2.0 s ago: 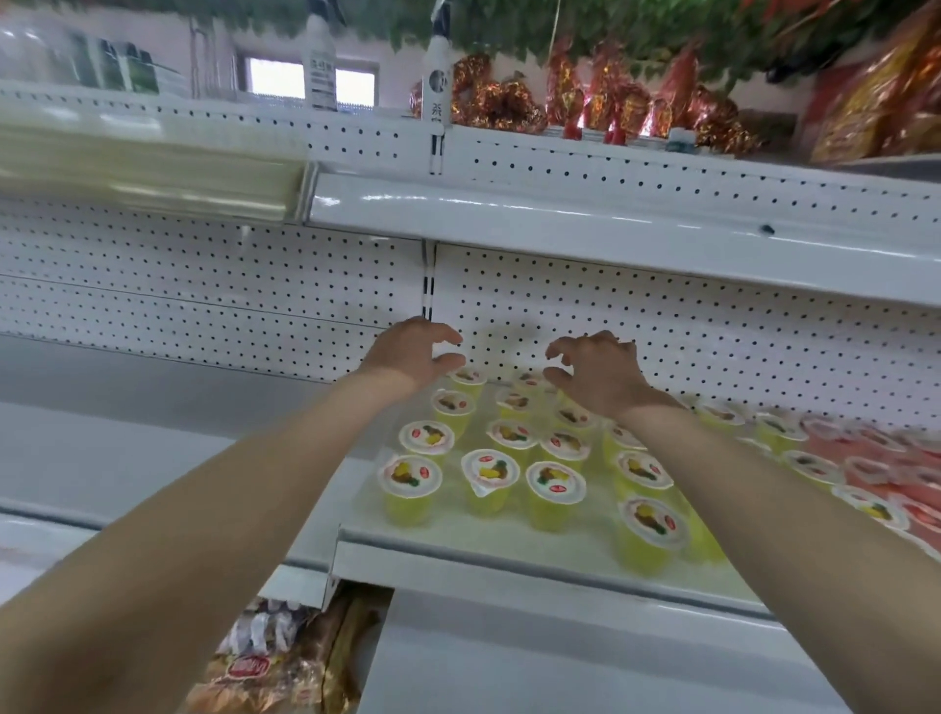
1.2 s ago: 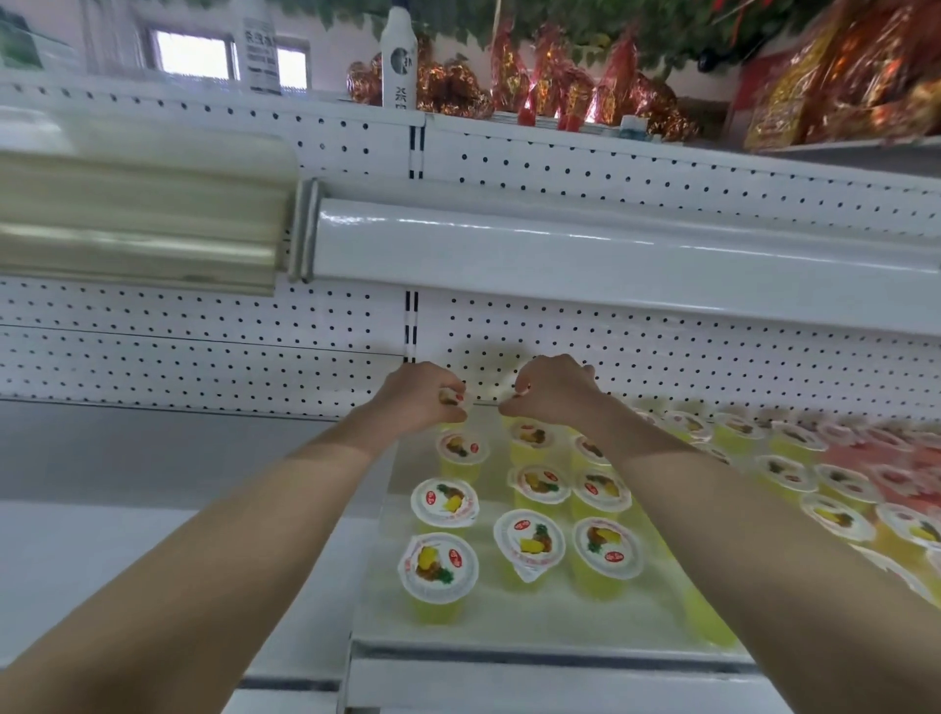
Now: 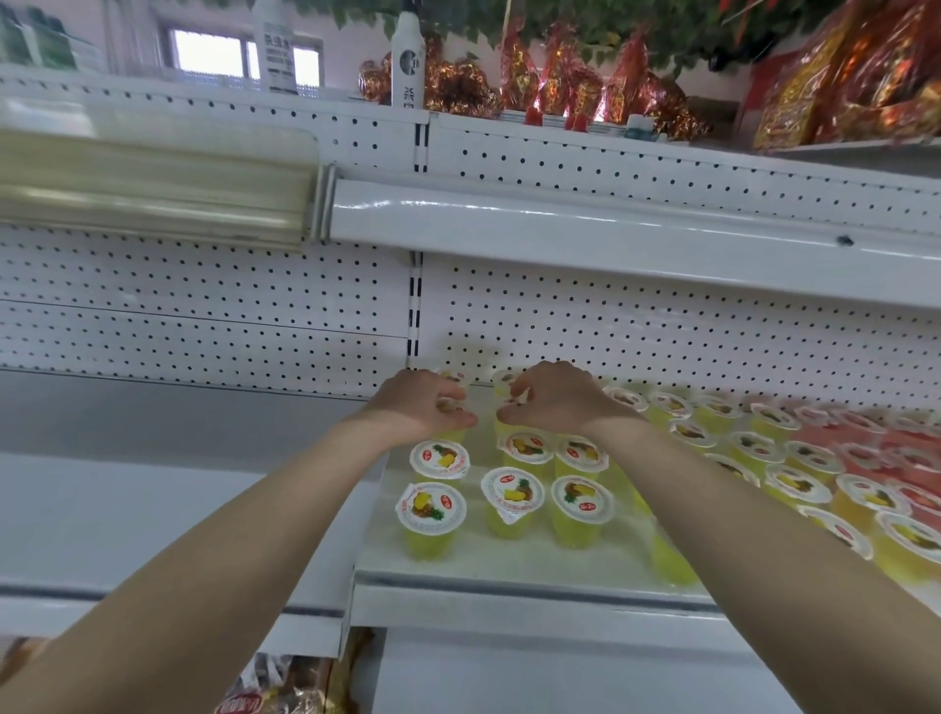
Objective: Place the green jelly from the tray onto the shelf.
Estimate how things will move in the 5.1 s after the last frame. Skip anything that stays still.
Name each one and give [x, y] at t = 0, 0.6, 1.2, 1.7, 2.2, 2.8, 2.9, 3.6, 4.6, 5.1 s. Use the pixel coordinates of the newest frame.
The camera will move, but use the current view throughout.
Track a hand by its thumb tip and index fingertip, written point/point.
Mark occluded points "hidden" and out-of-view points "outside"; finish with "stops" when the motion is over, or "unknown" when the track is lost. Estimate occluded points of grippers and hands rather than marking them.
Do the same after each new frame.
green jelly cup: [512, 501] [512, 501] [512, 501] [512, 501] [515, 502] [527, 518] stops
left hand: [479, 415]/[466, 391] [471, 395]/[459, 380] [472, 468]/[465, 435] [460, 442]/[454, 431] [446, 551]/[449, 494] [468, 497]/[459, 466] [477, 464]/[471, 445] [522, 380]/[516, 361] [517, 382]/[517, 365] [541, 420]/[530, 393]
right hand: [500, 409]/[514, 397] [511, 411]/[522, 405] [505, 454]/[530, 437] [511, 446]/[526, 442] [500, 519]/[514, 480] [536, 479]/[547, 463] [583, 443]/[588, 442] [568, 386]/[575, 363] [537, 388]/[544, 366] [551, 424]/[578, 415]

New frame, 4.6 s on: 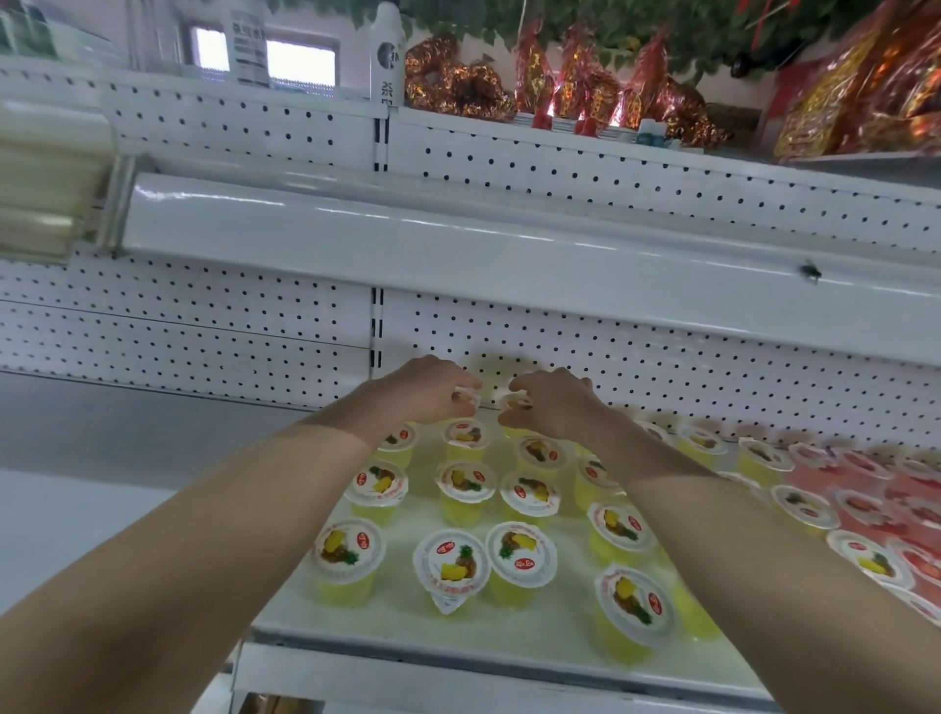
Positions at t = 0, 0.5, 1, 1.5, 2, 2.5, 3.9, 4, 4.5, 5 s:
green jelly cup: [451, 570] [451, 570] [451, 570] [451, 570] [451, 570] [451, 570] [353, 543] [354, 543] [430, 569] [430, 569]
green jelly cup: [519, 562] [519, 562] [519, 562] [519, 562] [519, 562] [519, 562] [440, 564] [442, 564] [515, 562] [515, 562]
left hand: [476, 402]/[480, 383] [493, 449]/[488, 416] [473, 445]/[478, 415] [488, 507]/[493, 466] [462, 501]/[469, 463] [463, 500]/[461, 486] [362, 587]/[376, 519] [362, 589]/[376, 518] [410, 525]/[413, 498] [520, 423]/[519, 397]
right hand: [498, 410]/[511, 385] [503, 453]/[540, 443] [488, 444]/[520, 429] [506, 491]/[532, 472] [495, 494]/[522, 464] [523, 500]/[528, 494] [424, 616]/[427, 537] [424, 611]/[431, 541] [537, 549]/[517, 476] [634, 432]/[628, 412]

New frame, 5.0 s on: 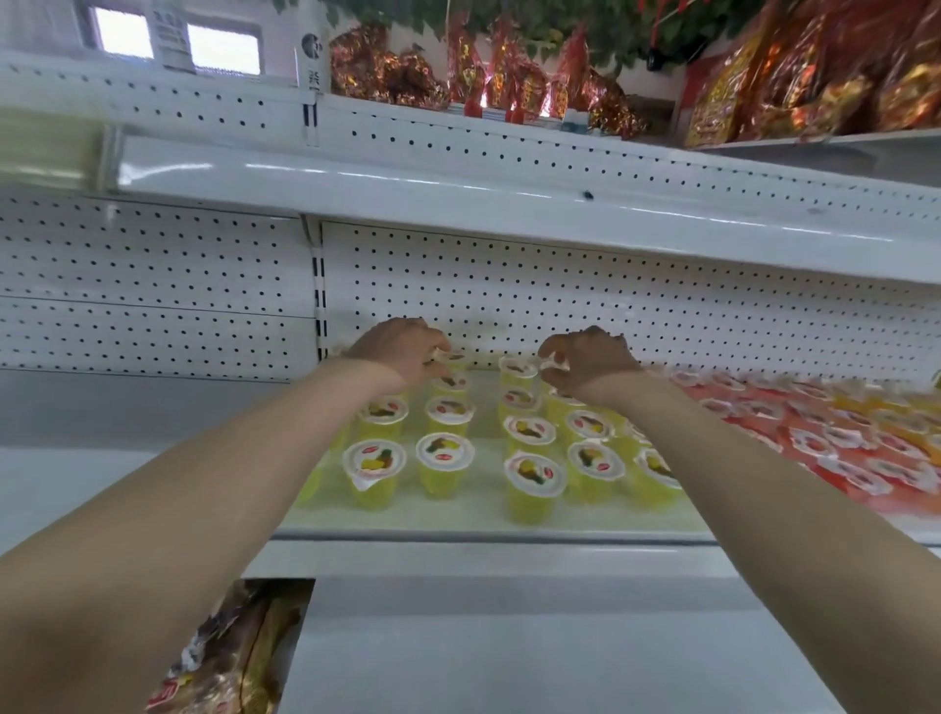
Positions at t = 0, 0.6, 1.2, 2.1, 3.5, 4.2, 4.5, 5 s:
green jelly cup: [444, 462] [444, 462] [444, 462] [444, 462] [443, 461] [519, 471] stops
green jelly cup: [534, 484] [534, 484] [534, 484] [534, 484] [525, 472] [590, 475] stops
left hand: [448, 364]/[448, 346] [458, 356]/[456, 339] [460, 365]/[462, 359] [468, 402]/[461, 387] [461, 485]/[459, 432] [483, 431]/[467, 401] [509, 388]/[502, 365] [514, 361]/[514, 353]
right hand: [542, 366]/[539, 353] [490, 375]/[504, 360] [502, 381]/[517, 371] [499, 393]/[510, 371] [513, 510]/[511, 455] [520, 453]/[522, 410] [589, 372]/[589, 363] [546, 377]/[563, 367]

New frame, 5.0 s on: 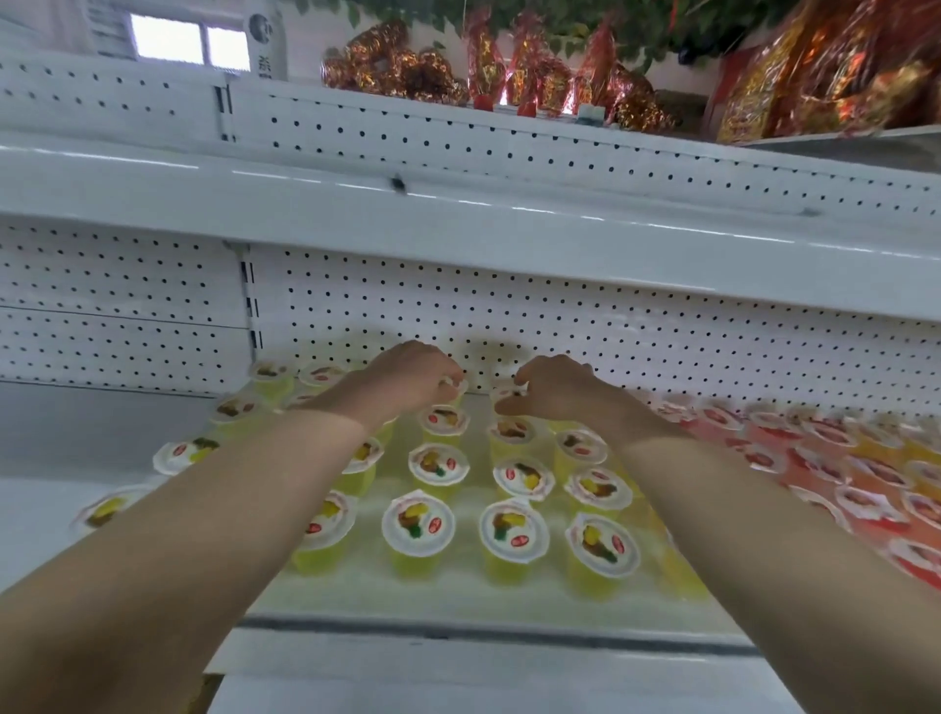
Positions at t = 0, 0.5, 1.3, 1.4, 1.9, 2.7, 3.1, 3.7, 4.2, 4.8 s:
green jelly cup: [513, 539] [513, 539] [513, 539] [513, 539] [513, 539] [513, 539] [423, 526] [420, 537] stops
green jelly cup: [600, 554] [600, 554] [600, 554] [600, 554] [600, 554] [600, 554] [510, 529] [518, 544] stops
left hand: [456, 384]/[461, 374] [451, 388]/[457, 378] [452, 420]/[457, 413] [453, 423]/[457, 411] [464, 423]/[459, 407] [460, 464]/[460, 432] [433, 580]/[445, 488] [465, 516]/[451, 478] [514, 401]/[515, 383] [519, 406]/[514, 385]
right hand: [496, 404]/[522, 391] [488, 391]/[510, 383] [483, 440]/[508, 413] [483, 436]/[510, 415] [498, 435]/[525, 431] [486, 462]/[516, 436] [486, 565]/[495, 501] [512, 481]/[539, 484] [584, 404]/[588, 388] [540, 407]/[556, 386]

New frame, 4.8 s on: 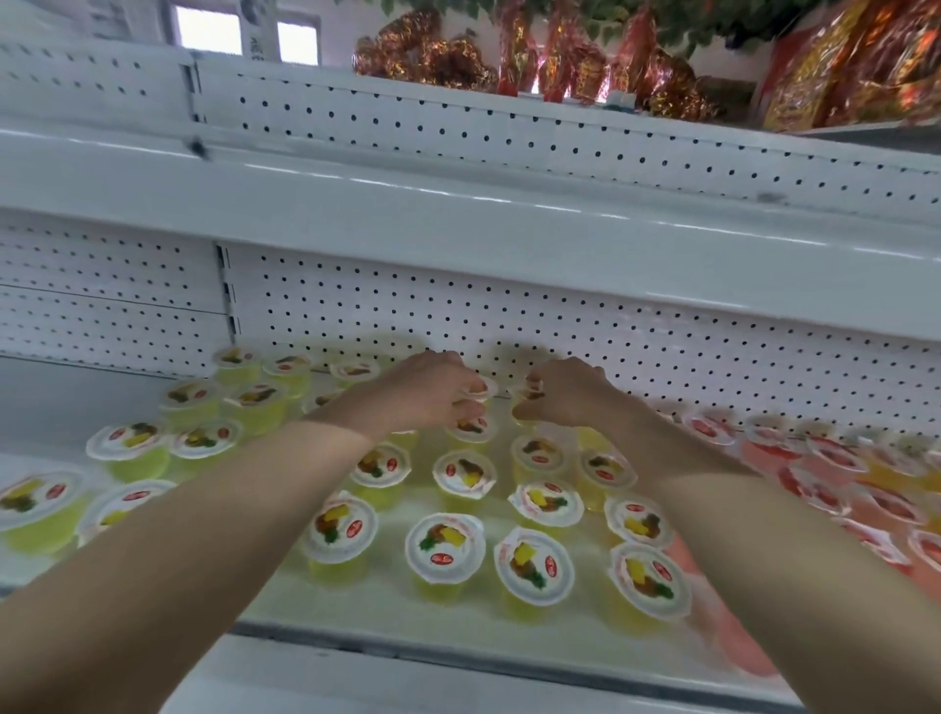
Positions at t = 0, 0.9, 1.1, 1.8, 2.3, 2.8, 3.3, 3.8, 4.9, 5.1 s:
left hand: [483, 405]/[483, 383] [485, 430]/[482, 415] [486, 429]/[483, 410] [486, 485]/[483, 454] [480, 491]/[477, 475] [475, 599]/[475, 523] [489, 503]/[480, 496] [537, 405]/[539, 387] [552, 431]/[548, 428] [549, 437]/[546, 431]
right hand: [512, 407]/[534, 386] [506, 436]/[524, 412] [504, 439]/[530, 420] [503, 501]/[536, 472] [520, 498]/[544, 479] [510, 596]/[525, 523] [606, 486]/[607, 478] [600, 424]/[604, 388] [574, 473]/[589, 452] [582, 483]/[583, 438]

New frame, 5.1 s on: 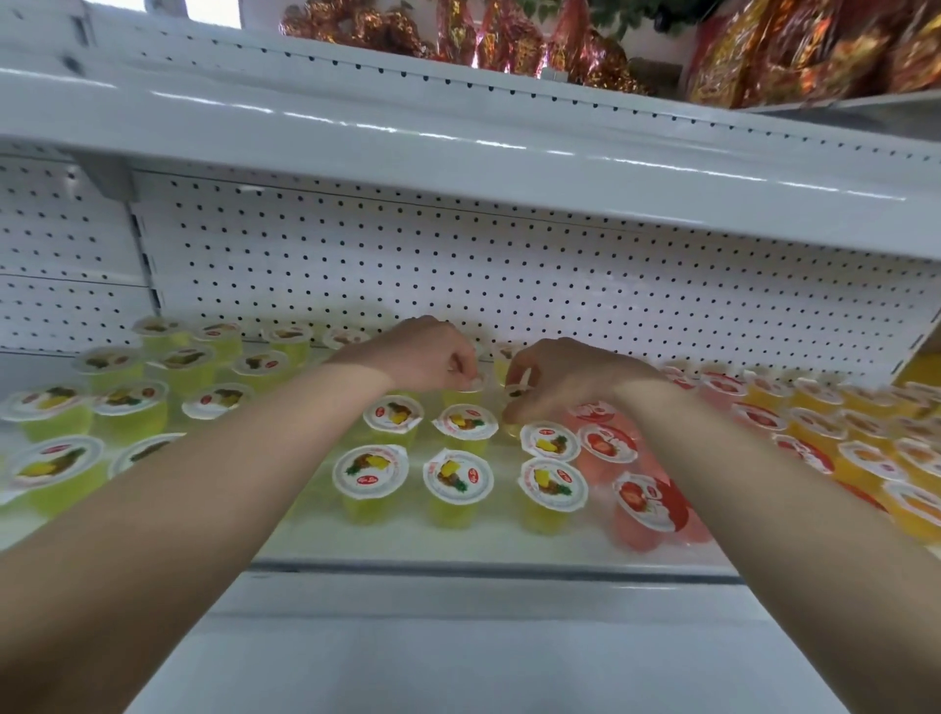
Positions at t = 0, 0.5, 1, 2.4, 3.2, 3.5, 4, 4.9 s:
left hand: [475, 380]/[473, 377] [474, 380]/[476, 367] [483, 429]/[481, 414] [499, 457]/[488, 435] [592, 382]/[572, 363] [583, 382]/[566, 361] [579, 373]/[566, 339] [611, 416]/[600, 387]
right hand: [504, 417]/[507, 381] [505, 404]/[509, 357] [519, 447]/[541, 422] [541, 467]/[560, 455] [613, 385]/[606, 350] [608, 386]/[603, 355] [600, 374]/[603, 342] [621, 399]/[623, 376]

